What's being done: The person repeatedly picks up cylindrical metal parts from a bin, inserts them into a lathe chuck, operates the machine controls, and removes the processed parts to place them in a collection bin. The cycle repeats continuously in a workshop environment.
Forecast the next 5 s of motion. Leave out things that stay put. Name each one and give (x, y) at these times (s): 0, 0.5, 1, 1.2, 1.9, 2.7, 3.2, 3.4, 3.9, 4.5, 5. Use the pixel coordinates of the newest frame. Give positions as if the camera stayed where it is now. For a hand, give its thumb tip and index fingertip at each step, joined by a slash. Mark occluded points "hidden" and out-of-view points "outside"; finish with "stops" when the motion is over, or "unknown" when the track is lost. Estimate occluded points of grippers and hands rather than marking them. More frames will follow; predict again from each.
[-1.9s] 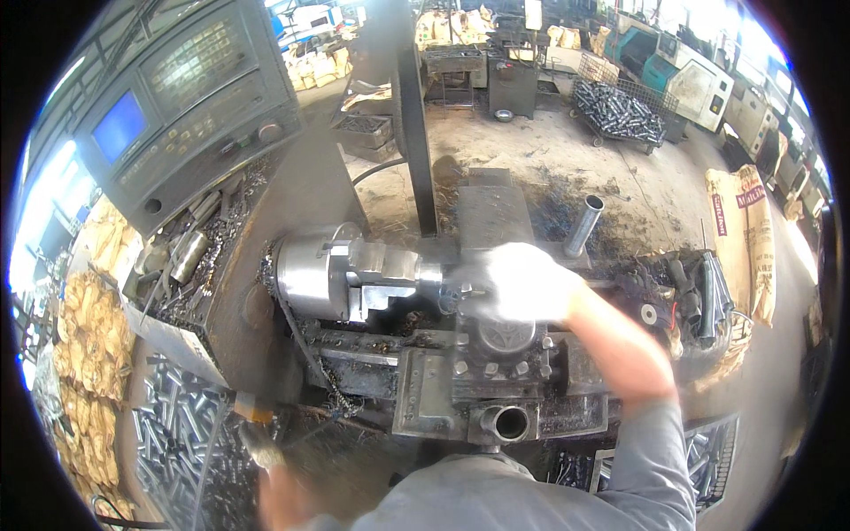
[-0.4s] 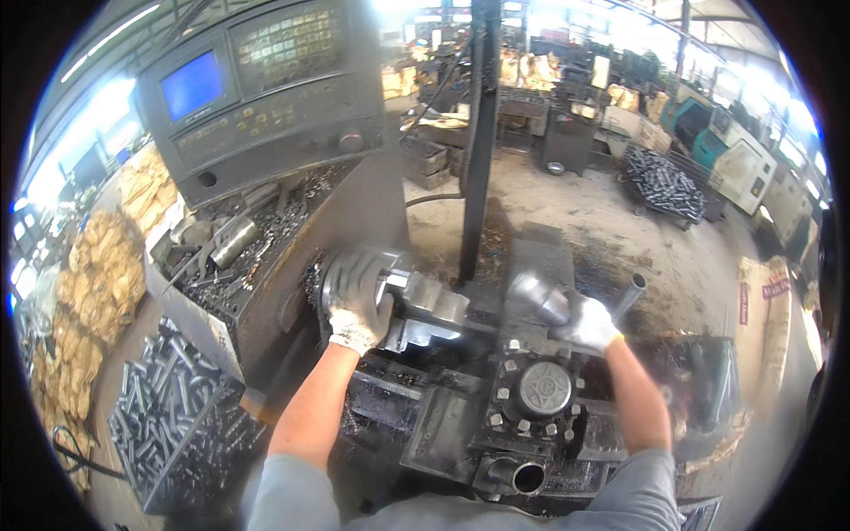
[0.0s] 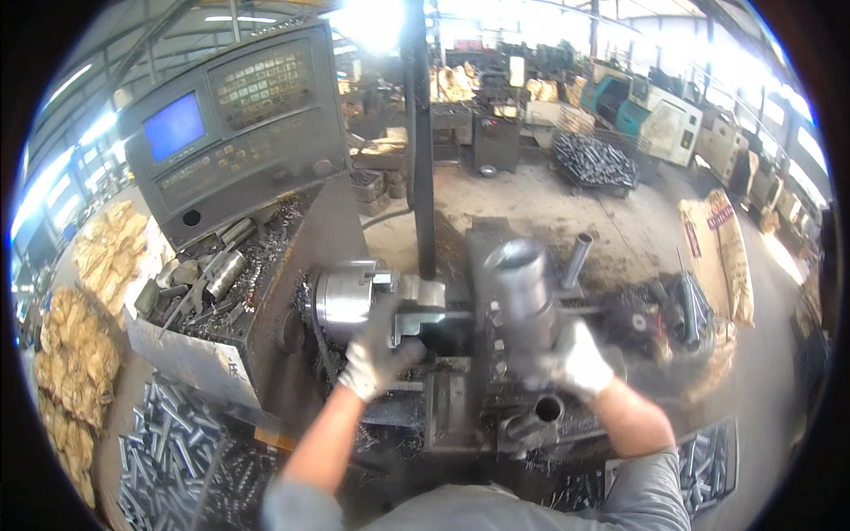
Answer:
steel tube with flared end: (523, 303) (446, 425) (620, 508) (647, 503) hidden hidden hidden hidden hidden hidden hidden
steel tube with flared end: (537, 417) (537, 417) (537, 417) (537, 417) (422, 448) (434, 352) (461, 302) (452, 303) (457, 301) (451, 306) (451, 306)
split metal clamping sleeve: (529, 325) (446, 438) (401, 445) (410, 442) (428, 460) (453, 380) hidden hidden hidden hidden hidden
left hand: (421, 345)/(398, 296) (448, 420)/(455, 420) (395, 412)/(415, 420) (407, 409)/(426, 418) (418, 420)/(439, 425) (452, 379)/(447, 358) (344, 455)/(344, 452) (274, 468)/(291, 469) (271, 454)/(279, 452) (305, 250)/(283, 210) (427, 339)/(427, 309)
right hand: (521, 360)/(518, 328) (449, 467)/(460, 446) (596, 523)/outside (618, 505)/(619, 513) (451, 450)/(451, 418) (446, 412)/(442, 350) (481, 322)/(474, 298) (459, 321)/(456, 300) (470, 300)/(460, 267) (556, 416)/(552, 400) (577, 504)/(583, 497)

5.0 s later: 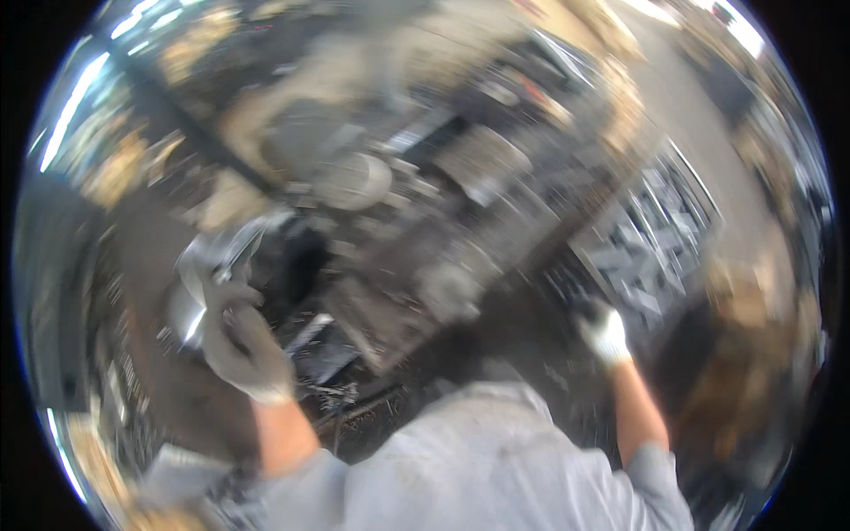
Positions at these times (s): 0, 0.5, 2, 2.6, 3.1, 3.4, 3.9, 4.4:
left hand: (248, 298)/(222, 269) (496, 359)/(499, 350) (707, 397)/(702, 398) (691, 481)/(695, 478) unknown
right hand: (574, 318)/(575, 306) (588, 440)/(593, 431) outside unknown

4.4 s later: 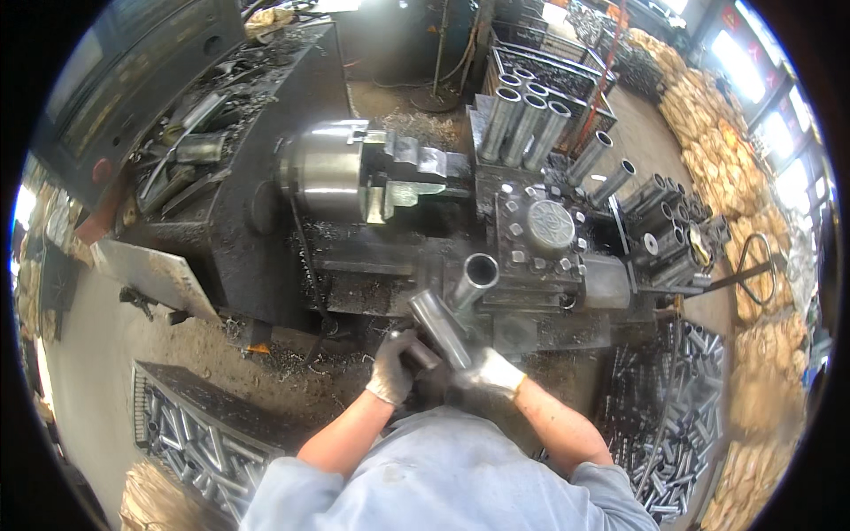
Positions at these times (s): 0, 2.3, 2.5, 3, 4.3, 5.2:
steel tube with flared end: (441, 331) (541, 338) (541, 338) (541, 338) (538, 328) outside
steel tube with flared end: (473, 283) (461, 174) (455, 176) (460, 171) (459, 179) hidden
left hand: (410, 329)/(421, 321) (301, 362)/(306, 358) (244, 371)/(260, 376) (240, 364)/(254, 369) (378, 475)/(371, 471) outside
right hand: (448, 382)/(452, 361) (486, 203)/(483, 184) (465, 206)/(452, 174) (468, 192)/(466, 164) (542, 343)/(549, 297) outside

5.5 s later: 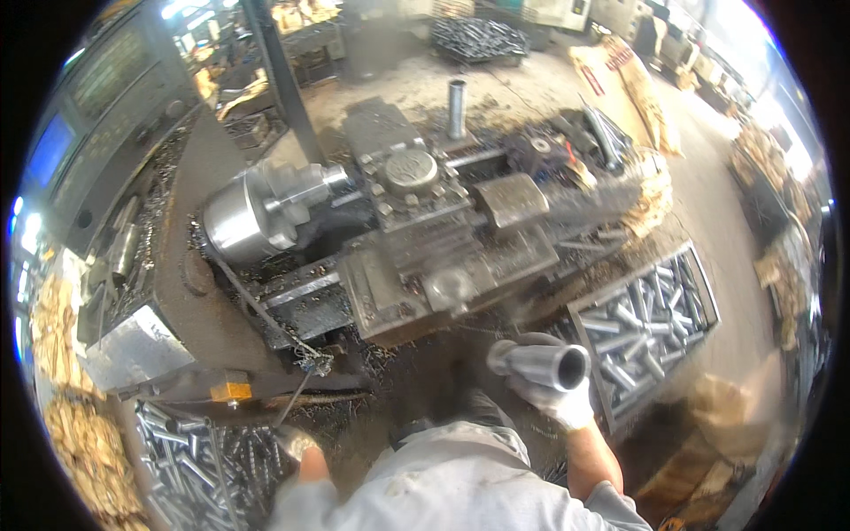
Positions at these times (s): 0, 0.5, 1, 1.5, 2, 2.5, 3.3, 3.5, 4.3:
steel tube with flared end: (332, 177) (332, 177) (332, 177) (332, 177) (336, 183) (359, 59) (402, 307) (542, 357) hidden
steel tube with flared end: (538, 364) (455, 268) (456, 255) stops
split metal clamping sleeve: hidden hidden hidden hidden hidden (388, 78) (362, 322) (348, 327) (388, 335)
left hand: (286, 420)/(276, 424) (234, 416)/(236, 418) (347, 395)/(346, 393) (342, 422)/(344, 423) (278, 243)/(239, 205) (262, 202)/(238, 166) (347, 295)/(369, 289) (328, 302)/(347, 299) (369, 304)/(396, 311)
right hand: (509, 381)/(521, 342) (457, 293)/(453, 260) (335, 181)/(335, 179) (348, 161)/(342, 152) (359, 197)/(366, 192) (383, 100)/(393, 69) (418, 356)/(427, 341) (546, 396)/(551, 386) (443, 286)/(450, 252)

